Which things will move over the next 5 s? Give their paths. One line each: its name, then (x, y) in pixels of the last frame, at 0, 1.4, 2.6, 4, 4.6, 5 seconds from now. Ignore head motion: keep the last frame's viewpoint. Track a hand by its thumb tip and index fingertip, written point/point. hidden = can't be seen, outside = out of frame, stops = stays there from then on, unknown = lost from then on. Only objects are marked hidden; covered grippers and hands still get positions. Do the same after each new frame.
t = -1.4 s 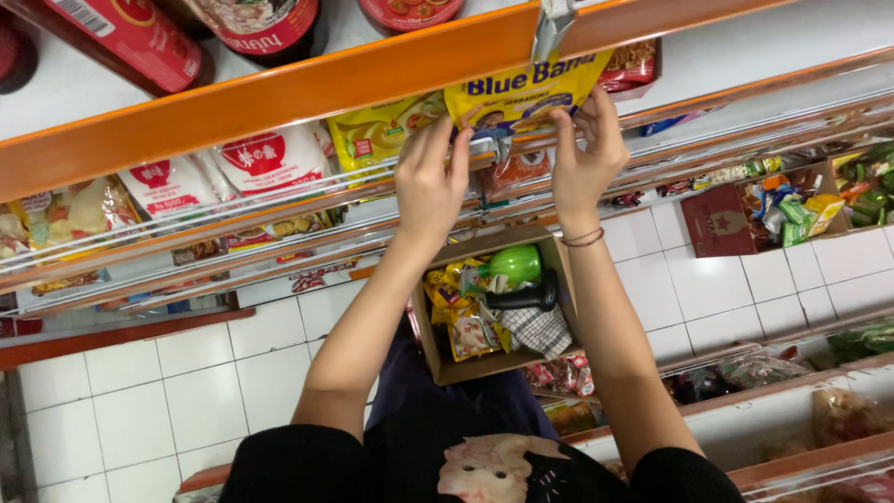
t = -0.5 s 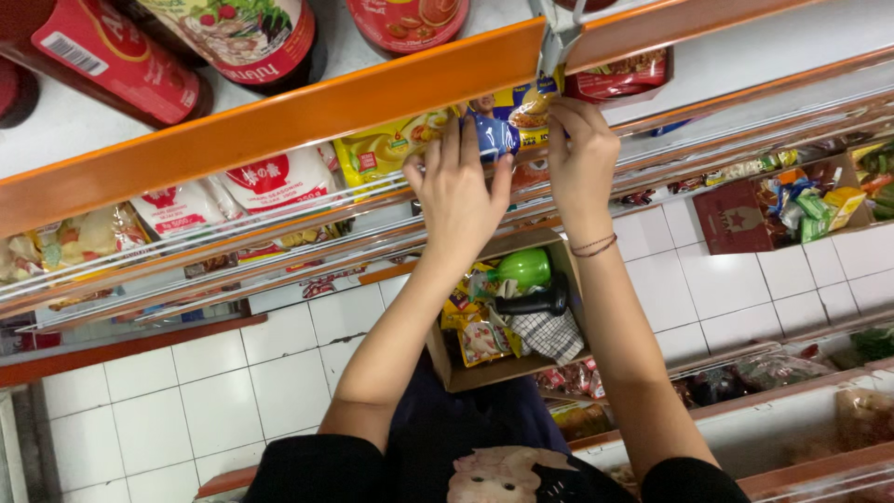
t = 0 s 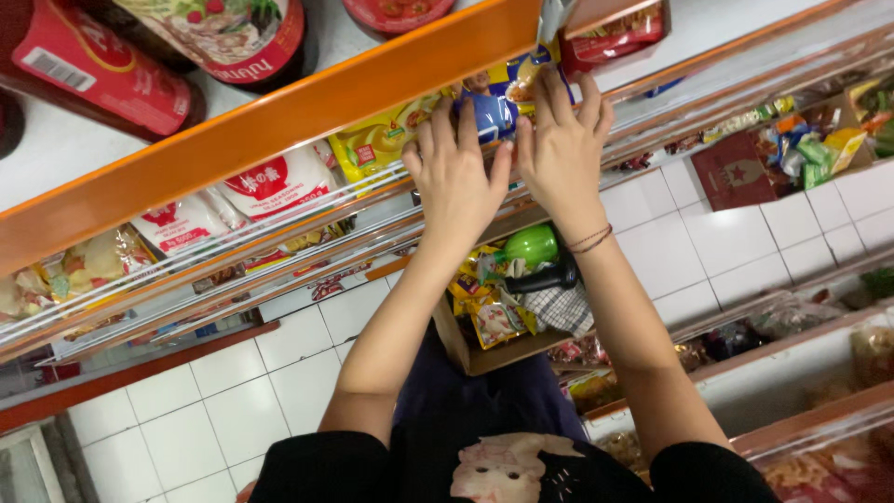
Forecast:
yellow Filma margarine pouch: hidden hidden (528, 318) (583, 322) (612, 328) (624, 333)
checkered cloth: (562, 307) (569, 313) (583, 301) (587, 311) stops
left hand: (507, 145)/(469, 100) (537, 327)/(538, 322) (530, 299)/(560, 291) (552, 332)/(565, 316) (542, 285)/(551, 265) (543, 280)/(547, 269)
right hand: (523, 123)/(540, 81) (556, 343)/(567, 336) (514, 328)/(514, 326) (555, 327)/(586, 322) (609, 345)/(623, 335) (622, 351)/(635, 341)

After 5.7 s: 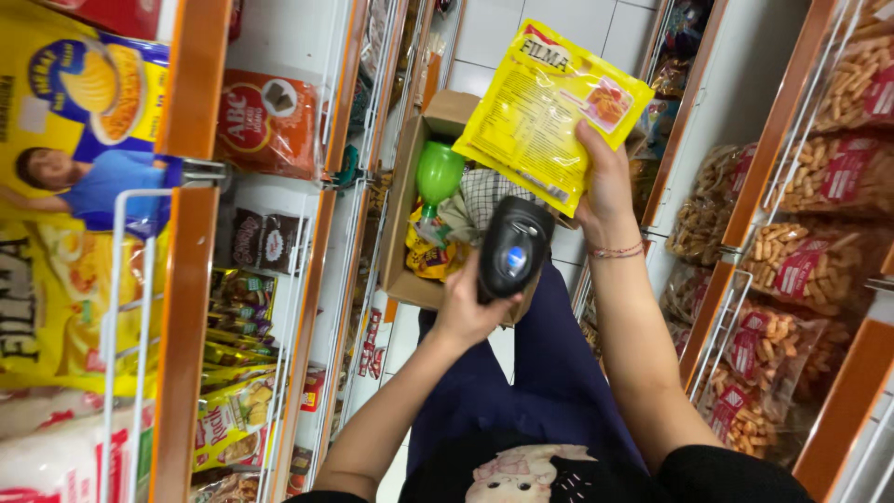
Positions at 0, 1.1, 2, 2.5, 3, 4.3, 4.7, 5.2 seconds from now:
yellow Filma margarine pouch: (553, 117) (626, 117) (500, 140) (327, 249) (162, 260) (123, 275) (131, 280) (105, 293)
black handheld barcode scanner: (511, 249) (485, 182) (474, 175) stops
left hand: (520, 290)/(497, 243) (492, 216)/(465, 182) (529, 229)/(467, 162) (314, 403)/(208, 376) (106, 418)/(10, 460) (110, 394)/(58, 405) (122, 379)/(61, 395) (343, 267)/(319, 249)
right hand: (581, 127)/(577, 98) (634, 127)/(642, 103) (587, 240)/(514, 174) (373, 264)/(305, 187) (126, 238)/(101, 191) (93, 245)/(66, 237) (144, 255)/(65, 252) (372, 140)/(347, 117)

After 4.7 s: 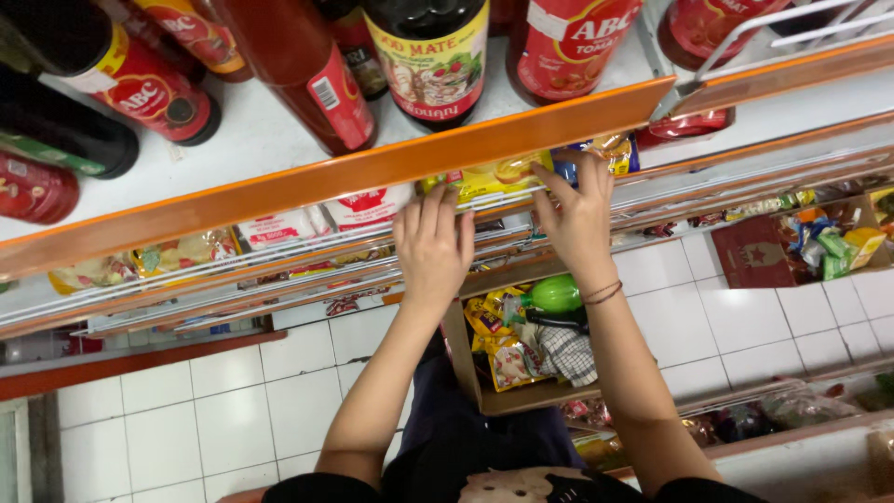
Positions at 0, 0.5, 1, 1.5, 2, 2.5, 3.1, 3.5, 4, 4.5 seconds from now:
yellow Filma margarine pouch: hidden hidden hidden (596, 366) (596, 366) (589, 362) (598, 367) (616, 388) (640, 368) (648, 322)
checkered cloth: (567, 352) (567, 352) (567, 352) (581, 358) (592, 344) (586, 329) (585, 318) (592, 356) (565, 380) (565, 380)
left hand: (468, 212)/(452, 187) (552, 291)/(564, 275) (584, 347)/(606, 340) (569, 353)/(579, 356) (564, 344)/(595, 339) (556, 329)/(591, 322) (557, 318)/(589, 308) (574, 357)/(599, 349) (613, 350)/(628, 345) (607, 355)/(626, 303)
right hand: (537, 193)/(537, 164) (642, 278)/(655, 263) (665, 388)/(675, 383) (618, 397)/(624, 394) (558, 360)/(571, 356) (563, 359)/(567, 359) (577, 373)/(580, 373) (618, 400)/(620, 400) (665, 413)/(689, 410) (641, 370)/(680, 338)

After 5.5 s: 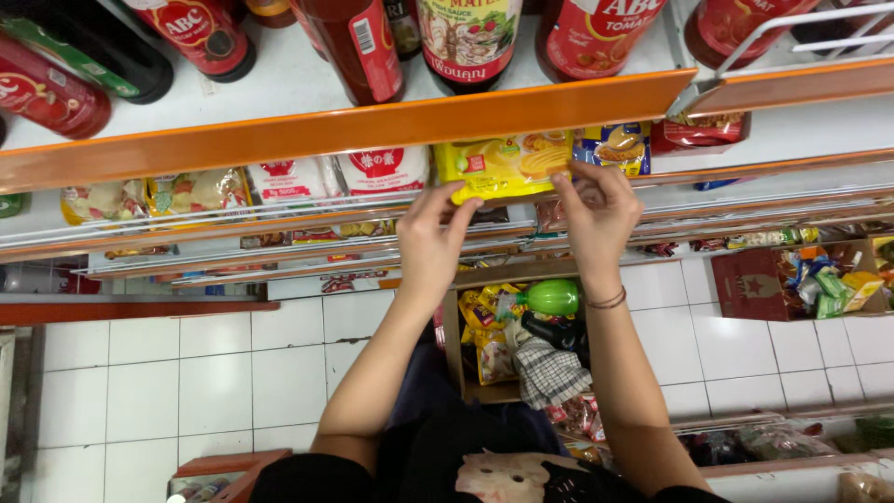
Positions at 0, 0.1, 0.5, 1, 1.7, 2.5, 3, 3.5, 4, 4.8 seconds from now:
yellow Filma margarine pouch: (506, 159) (503, 157) (503, 159) (498, 160) (481, 145) stops
checkered cloth: (550, 373) (550, 373) (550, 373) (550, 373) (550, 373) (583, 349) (571, 319) (590, 355) (592, 371) (592, 371)
beige cloth: (515, 340) (515, 340) (515, 340) (515, 340) (515, 340) (515, 340) (505, 336) (569, 399) (556, 361) (470, 303)
left hand: (475, 200)/(460, 182) (472, 191)/(458, 177) (473, 181)/(463, 167) (468, 182)/(461, 171) (566, 301)/(567, 294) (549, 337)/(579, 338) (532, 320)/(574, 321) (560, 343)/(586, 345) (546, 370)/(554, 361) (480, 309)/(482, 299)
right hand: (558, 177)/(572, 166) (554, 172)/(567, 161) (547, 158)/(560, 149) (547, 163)/(561, 152) (654, 321)/(660, 318) (598, 400)/(599, 396) (519, 358)/(541, 350) (579, 411)/(594, 410) (552, 375)/(572, 368) (503, 354)/(514, 371)

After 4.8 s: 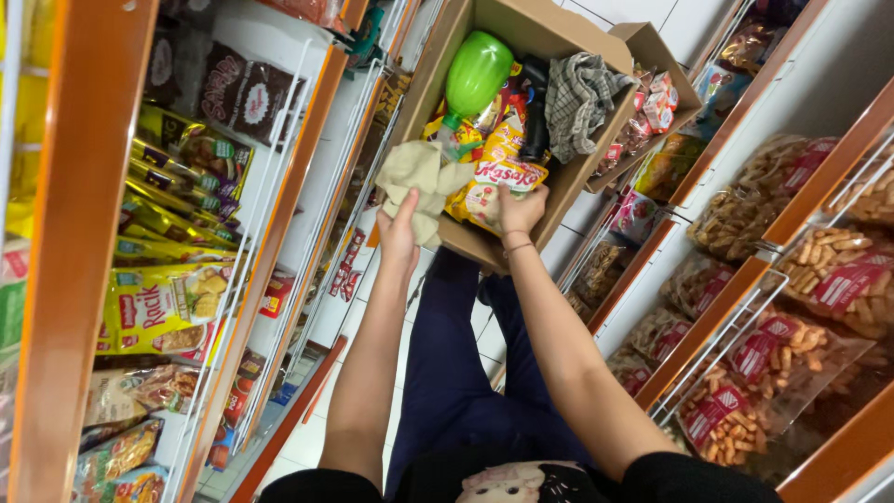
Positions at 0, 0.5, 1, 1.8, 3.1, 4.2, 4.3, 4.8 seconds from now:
beige cloth: (420, 182) (462, 167) (520, 71) (337, 217) hidden (519, 122) (523, 122) (515, 125)
yellow Masako seasoning pouch: (500, 190) (517, 214) (583, 287) (764, 233) (572, 330) (673, 215) (668, 213) (656, 224)
left hand: (416, 190)/(410, 175) (468, 226)/(462, 174) (521, 218)/(542, 131) (375, 287)/(375, 226) (436, 217)/(433, 42) (502, 153)/(507, 101) (516, 158)/(509, 97) (571, 107)/(568, 68)
right hand: (502, 183)/(529, 181) (525, 212)/(522, 191) (653, 231)/(559, 165) outside (673, 301)/(540, 179) (720, 233)/(698, 192) (711, 235)/(690, 196) (704, 245)/(678, 206)

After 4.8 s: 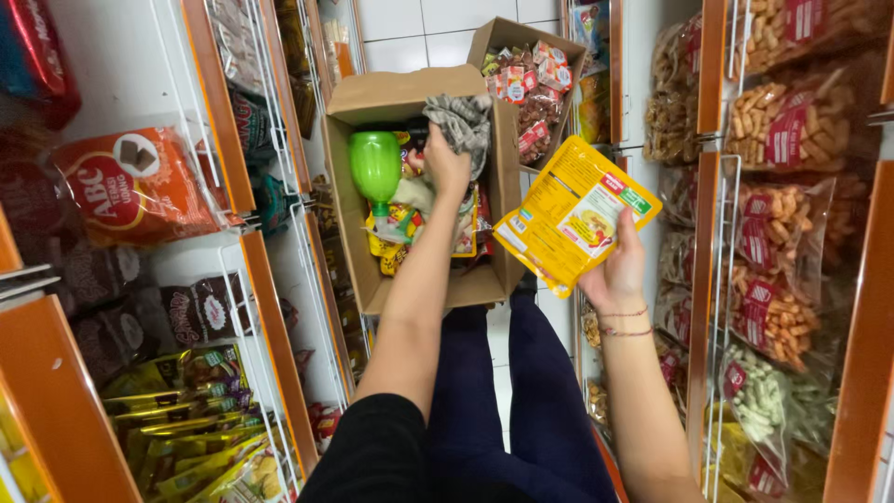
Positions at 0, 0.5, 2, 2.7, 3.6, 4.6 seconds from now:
black handheld barcode scanner: (427, 175) (427, 175) (427, 175) (427, 175) (427, 175) (440, 136)
checkered cloth: (461, 129) (591, 262) (499, 433) (526, 330) (461, 235) (461, 235)
yellow Masako seasoning pouch: (577, 215) (520, 164) (530, 260) (519, 197) (498, 168) (566, 138)
left hand: (467, 144)/(444, 118) (553, 276)/(560, 218) (473, 375)/(453, 370) (510, 326)/(511, 303) (502, 222)/(490, 173) (462, 155)/(418, 144)
right hand: (629, 206)/(589, 185) (611, 209)/(556, 177) (619, 288)/(462, 282) (596, 221)/(522, 195) (565, 196)/(544, 154) (567, 174)/(571, 151)

